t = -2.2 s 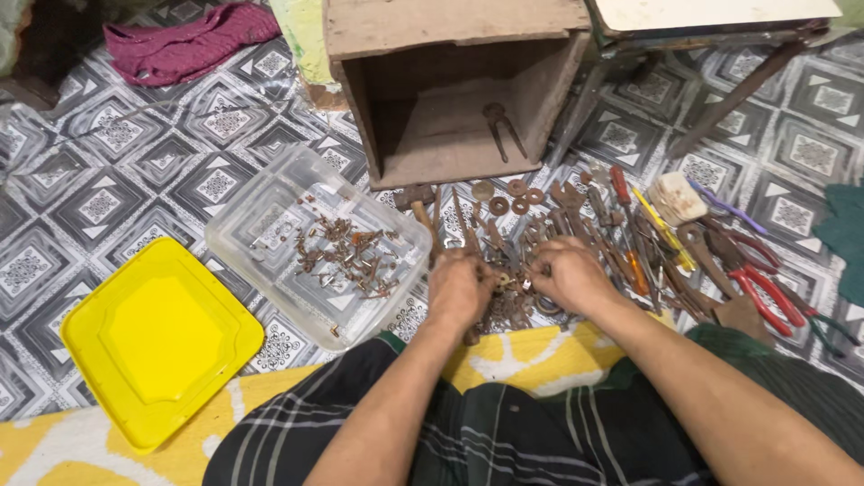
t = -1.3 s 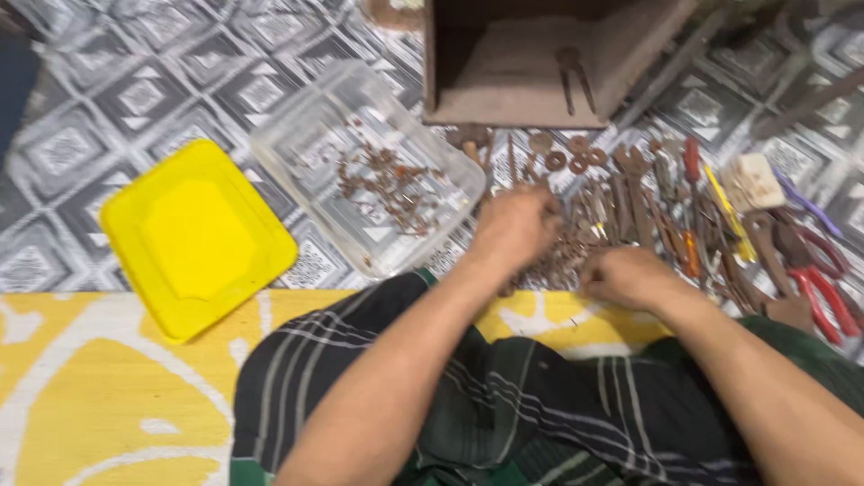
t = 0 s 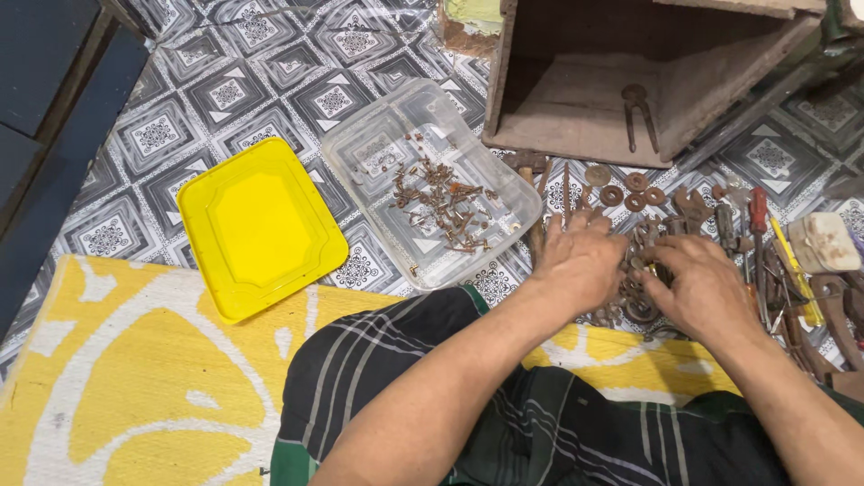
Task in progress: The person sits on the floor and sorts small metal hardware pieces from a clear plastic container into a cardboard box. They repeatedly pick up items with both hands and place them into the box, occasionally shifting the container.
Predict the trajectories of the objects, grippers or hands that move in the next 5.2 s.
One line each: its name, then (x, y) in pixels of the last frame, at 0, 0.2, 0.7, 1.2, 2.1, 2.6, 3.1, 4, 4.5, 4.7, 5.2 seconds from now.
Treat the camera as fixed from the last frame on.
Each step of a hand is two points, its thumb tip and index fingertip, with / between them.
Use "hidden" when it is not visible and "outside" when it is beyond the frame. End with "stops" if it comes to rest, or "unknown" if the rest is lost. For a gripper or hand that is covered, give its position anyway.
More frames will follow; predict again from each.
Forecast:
left hand: (617, 276)/(617, 245) (620, 280)/(622, 255) (571, 207)/(566, 190) (424, 167)/(422, 167) (425, 168)/(424, 172) (431, 170)/(429, 166) (435, 168)/(435, 161) (498, 136)/(492, 131) (609, 231)/(619, 219) (552, 177)/(548, 158) (418, 128)/(408, 116)
right hand: (641, 277)/(650, 251) (644, 273)/(654, 239) (693, 294)/(719, 244) (692, 284)/(719, 235) (699, 270)/(746, 211) (692, 273)/(734, 215) (687, 279)/(728, 224) (710, 271)/(749, 214) (721, 263)/(760, 206) (711, 264)/(752, 207) (700, 275)/(739, 224)

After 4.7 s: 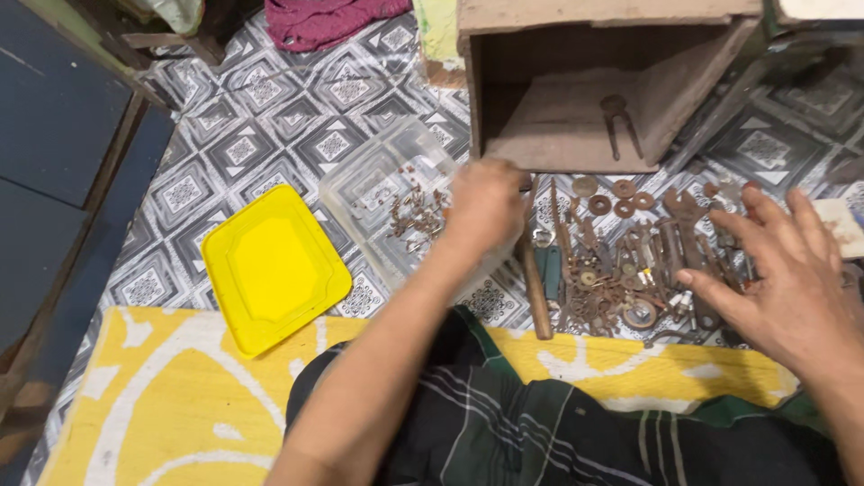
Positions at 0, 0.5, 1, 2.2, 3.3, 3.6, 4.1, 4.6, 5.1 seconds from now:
left hand: (519, 206)/(514, 189) (387, 174)/(378, 163) (385, 176)/(375, 164) (380, 173)/(369, 160) (394, 181)/(386, 166) (383, 181)/(377, 167) (414, 205)/(412, 190) (439, 213)/(444, 207) (423, 215)/(428, 209)
right hand: (684, 283)/(721, 221) (676, 295)/(709, 239) (674, 297)/(706, 243) (671, 303)/(700, 245) (659, 307)/(687, 237) (662, 307)/(691, 242) stops

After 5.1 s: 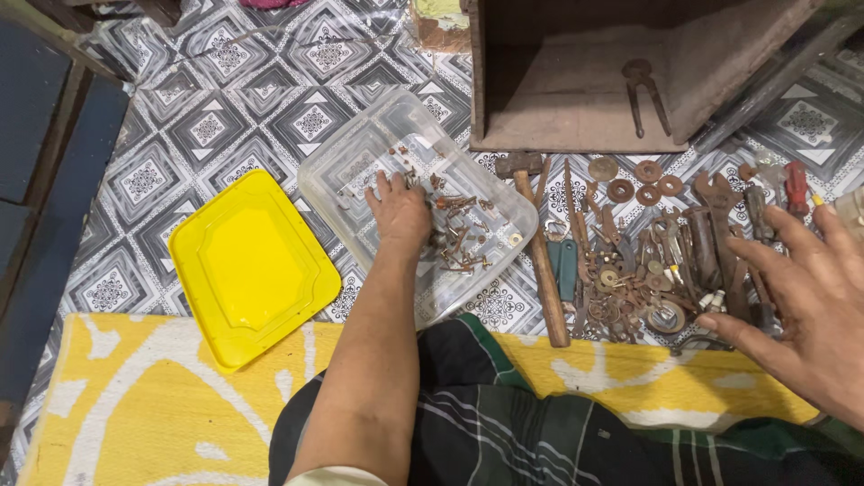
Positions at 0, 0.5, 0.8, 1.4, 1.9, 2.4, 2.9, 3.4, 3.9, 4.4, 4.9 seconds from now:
left hand: (421, 203)/(425, 196) (445, 207)/(441, 198) (441, 197)/(439, 197) (450, 198)/(440, 191) (446, 158)/(442, 158) (613, 269)/(606, 258) (597, 211)/(594, 177) (379, 182)/(369, 159) (398, 205)/(409, 189) (402, 222)/(402, 211) (396, 216)/(397, 205)
right hand: (709, 325)/(740, 244) (713, 331)/(742, 250) (713, 330)/(740, 250) (736, 325)/(760, 246) (754, 321)/(787, 237) (737, 318)/(765, 239) (720, 319)/(750, 238) (707, 322)/(737, 247) (695, 309)/(736, 238) (696, 314)/(729, 239) (698, 322)/(725, 244)

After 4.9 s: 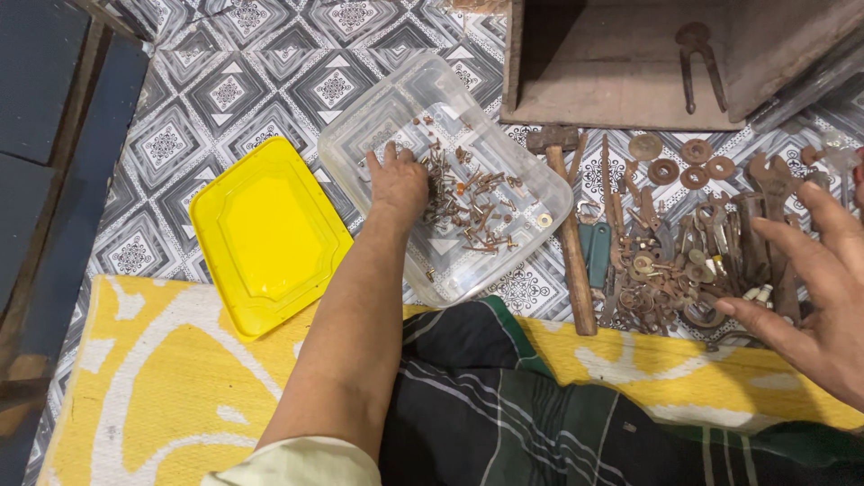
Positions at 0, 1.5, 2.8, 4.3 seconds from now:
left hand: (413, 186)/(415, 175) (482, 167)/(475, 156) (488, 205)/(474, 147) (419, 179)/(400, 135)
right hand: (730, 308)/(769, 224) (754, 298)/(803, 211) (536, 270)/(537, 210) (644, 242)/(656, 225)

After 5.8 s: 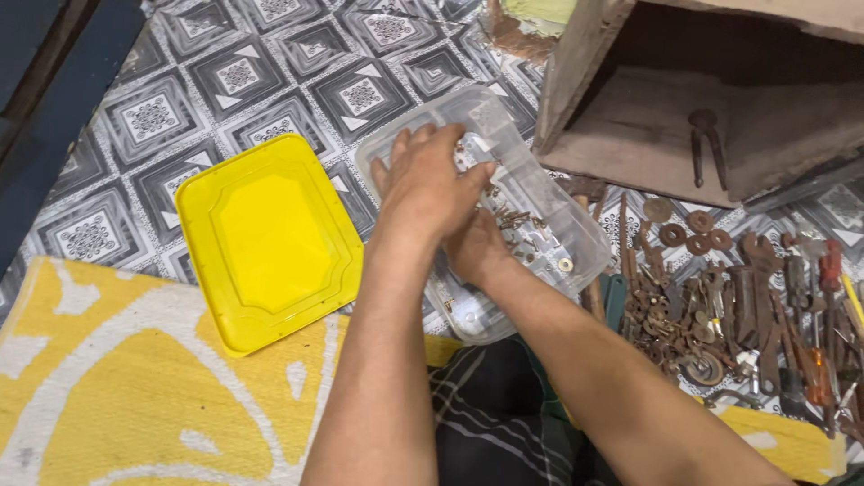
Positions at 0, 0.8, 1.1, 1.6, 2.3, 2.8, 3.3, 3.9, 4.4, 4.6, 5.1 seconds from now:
small rusty metal piece: hidden hidden hidden hidden hidden hidden (519, 217) (689, 256) hidden hidden hidden
left hand: (491, 171)/(459, 127) (502, 190)/(475, 149) (505, 189)/(477, 146) (517, 187)/(498, 112) (512, 207)/(486, 156) (510, 208)/(485, 158) (500, 200)/(473, 159) (621, 292)/(643, 219) (591, 271)/(604, 231) (553, 216)/(559, 150) (492, 195)/(459, 137)
right hand: (446, 230)/(436, 215) (657, 283)/(668, 278) (641, 273)/(649, 258) (505, 290)/(488, 203) (502, 256)/(507, 240) (506, 253)/(503, 239) (523, 225)/(525, 221) (689, 269)/(689, 264) (684, 304)/(694, 293) (668, 285)/(677, 271) (535, 238)/(535, 211)

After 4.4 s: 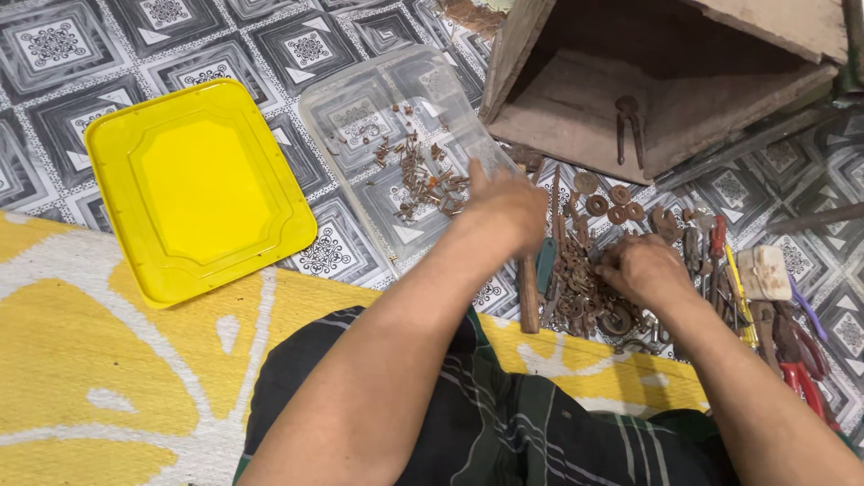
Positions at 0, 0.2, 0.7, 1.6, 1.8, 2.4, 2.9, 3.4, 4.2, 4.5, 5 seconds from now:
small rusty metal piece: hidden hidden hidden hidden hidden (566, 209) (603, 263) (587, 253) hidden hidden hidden
left hand: (518, 234)/(531, 198) (484, 178)/(491, 117) (426, 156)/(396, 98) (427, 152)/(397, 106) (426, 153)/(399, 113) (526, 220)/(544, 165) (539, 301)/(578, 232) (556, 317)/(586, 230) (570, 262)/(574, 217) (476, 174)/(462, 135) (439, 166)/(431, 138)
right hand: (600, 271)/(609, 262) (586, 252)/(594, 240) (468, 203)/(469, 179) (463, 222)/(472, 215) (456, 225)/(465, 217) (569, 216)/(575, 213) (604, 269)/(615, 261) (589, 263)/(598, 246) (669, 405)/(668, 353) (638, 371)/(644, 323) (505, 233)/(499, 204)

